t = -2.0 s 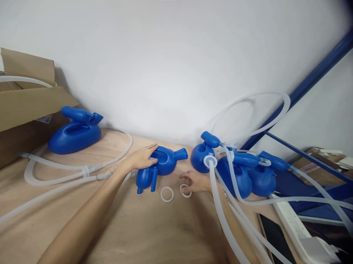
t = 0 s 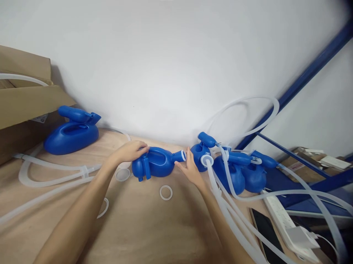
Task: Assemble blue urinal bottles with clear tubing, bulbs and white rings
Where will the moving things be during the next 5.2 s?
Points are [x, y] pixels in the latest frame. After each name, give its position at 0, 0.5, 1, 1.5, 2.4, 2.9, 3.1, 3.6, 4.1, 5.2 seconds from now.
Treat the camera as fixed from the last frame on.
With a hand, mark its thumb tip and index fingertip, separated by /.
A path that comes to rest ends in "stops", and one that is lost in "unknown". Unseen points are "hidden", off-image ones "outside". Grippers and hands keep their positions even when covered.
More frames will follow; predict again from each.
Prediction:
blue bulb with handle: [140, 168] [131, 184] [133, 183] [139, 187] stops
clear tube with screw cap: [47, 195] [47, 195] [189, 180] [220, 161] [184, 157] [181, 156] [181, 156] [185, 161] [184, 158] [68, 194]
left hand: [149, 149]/[146, 156] [145, 168]/[137, 171] [144, 159]/[137, 162] [155, 157]/[154, 147] [154, 157]/[152, 147] [153, 158]/[152, 147] [154, 155]/[151, 146] [164, 157]/[172, 145] [174, 161]/[174, 153] [170, 161]/[175, 159]

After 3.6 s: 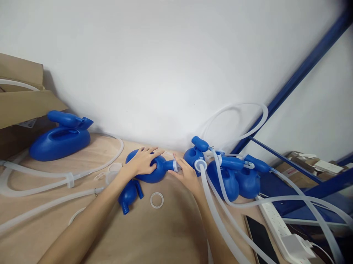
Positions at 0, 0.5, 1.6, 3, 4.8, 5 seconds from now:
blue urinal bottle: [151, 169] [149, 172] [149, 173] [160, 160] [161, 164] [161, 164]
blue bulb with handle: [129, 195] [129, 195] [129, 195] [129, 195] [132, 189] [108, 182]
white ring: [157, 200] [157, 200] [157, 200] [157, 200] [121, 177] [89, 174]
clear tube with screw cap: [177, 166] [176, 162] [48, 203] [35, 210] outside outside
left hand: [155, 162]/[164, 150] [165, 166]/[166, 158] [161, 166]/[167, 164] [135, 176]/[136, 164] [122, 193]/[125, 178] [100, 186]/[97, 174]
right hand: [170, 169]/[174, 152] [169, 166]/[175, 157] [164, 168]/[165, 160] [172, 165]/[177, 150] [171, 185]/[167, 165] [174, 188]/[169, 167]

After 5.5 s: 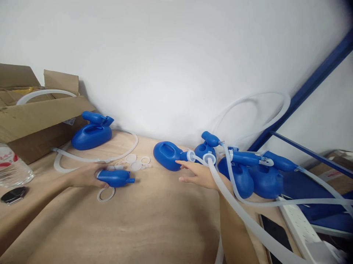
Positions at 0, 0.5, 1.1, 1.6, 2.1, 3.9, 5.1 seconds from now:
blue bulb with handle: [115, 178] [174, 149] [196, 148] [193, 149] [189, 151] [201, 171] [204, 151]
clear tube with screw cap: [41, 211] [78, 185] [93, 165] [88, 163] [95, 169] [106, 182] [108, 171]
left hand: [111, 180]/[110, 171] [172, 163]/[162, 148] [169, 154]/[170, 151] [164, 151]/[167, 146] [173, 159]/[168, 162] [183, 169]/[174, 181] [172, 150]/[176, 158]
right hand: [178, 179]/[175, 161] [175, 163]/[175, 135] [190, 150]/[189, 138] [186, 152]/[183, 141] [180, 157]/[177, 149] [215, 192]/[206, 171] [218, 142]/[219, 155]

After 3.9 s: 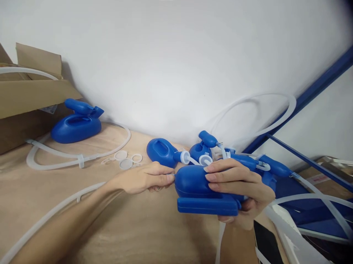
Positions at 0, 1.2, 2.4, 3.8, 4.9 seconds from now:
blue bulb with handle: [201, 187] [204, 157] [199, 159] [183, 159] [204, 145]
white ring: hidden hidden hidden [207, 164] [229, 141]
clear tube with screw cap: [58, 209] [78, 184] [73, 176] [60, 187] [68, 190]
left hand: [178, 176]/[166, 188] [166, 151]/[171, 160] [176, 156]/[176, 171] [168, 162]/[160, 162] [130, 170]/[130, 163]
right hand: [217, 213]/[206, 184] [221, 147]/[220, 160] [209, 165]/[209, 155] [192, 166]/[196, 135] [228, 144]/[207, 129]

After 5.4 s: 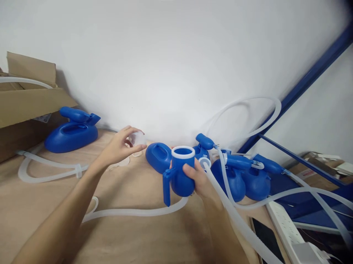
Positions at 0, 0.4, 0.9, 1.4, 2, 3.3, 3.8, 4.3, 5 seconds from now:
blue urinal bottle: [159, 156] [159, 156] [159, 156] [159, 156] [159, 156] [159, 156] [159, 156] [159, 156] [165, 162]
blue bulb with handle: [183, 173] [180, 191] [188, 197] [187, 178] [187, 171] [195, 171] [194, 155] [194, 135] [173, 141]
clear tube with screw cap: [130, 213] [134, 233] [144, 248] [141, 227] [153, 199] [173, 190] [156, 174] [81, 202] [102, 179]
clear lid with strap: [138, 139] [171, 160] [176, 164] [177, 151] [194, 150] [210, 152] [214, 143] [216, 126] hidden
left hand: [147, 146]/[142, 137] [170, 174]/[181, 156] [177, 179]/[190, 158] [167, 172]/[181, 157] [161, 165]/[169, 162] [170, 175]/[183, 169] [162, 165]/[168, 163] [168, 156]/[167, 156] [165, 141]/[162, 149]
right hand: [183, 161]/[173, 146] [178, 172]/[167, 153] [184, 164]/[173, 145] [187, 152]/[178, 138] [186, 161]/[195, 142] [198, 162]/[213, 144] [209, 148]/[217, 138] [213, 143]/[211, 130] [175, 161]/[177, 151]

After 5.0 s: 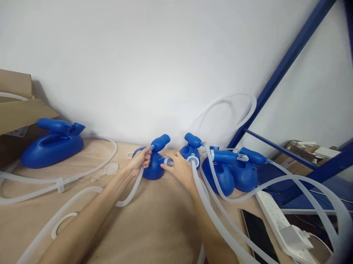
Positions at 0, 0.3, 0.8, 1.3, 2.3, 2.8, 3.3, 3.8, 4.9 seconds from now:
blue urinal bottle: [153, 166] [153, 166] [165, 157] [165, 156] [157, 152] stops
blue bulb with handle: [161, 143] [156, 145] [174, 142] [175, 141] [172, 139] stops
clear tube with screw cap: [88, 191] [118, 208] [137, 208] [169, 217] [132, 207] [137, 193] stops
large white ring: [65, 225] hidden hidden hidden [41, 153] [32, 134] [39, 124] [103, 157] hidden
blue urinal bottle: [53, 150] [53, 150] [53, 150] [53, 150] [53, 150] [62, 149] [71, 146] [108, 181] [116, 203]
blue bulb with handle: [55, 125] [55, 125] [55, 125] [55, 125] [55, 125] [55, 125] [80, 120] [133, 157] [140, 168]
left hand: [152, 145]/[149, 152] [145, 150]/[145, 158] [166, 173]/[162, 175] [170, 163]/[171, 159] [62, 151]/[64, 143] [51, 131]/[46, 129] [65, 125]/[60, 115] [117, 157]/[119, 148] [132, 152]/[139, 151]
right hand: [163, 163]/[165, 153] [165, 160]/[167, 152] [176, 155]/[183, 148] [181, 153]/[186, 146] [135, 240]/[111, 213] unknown

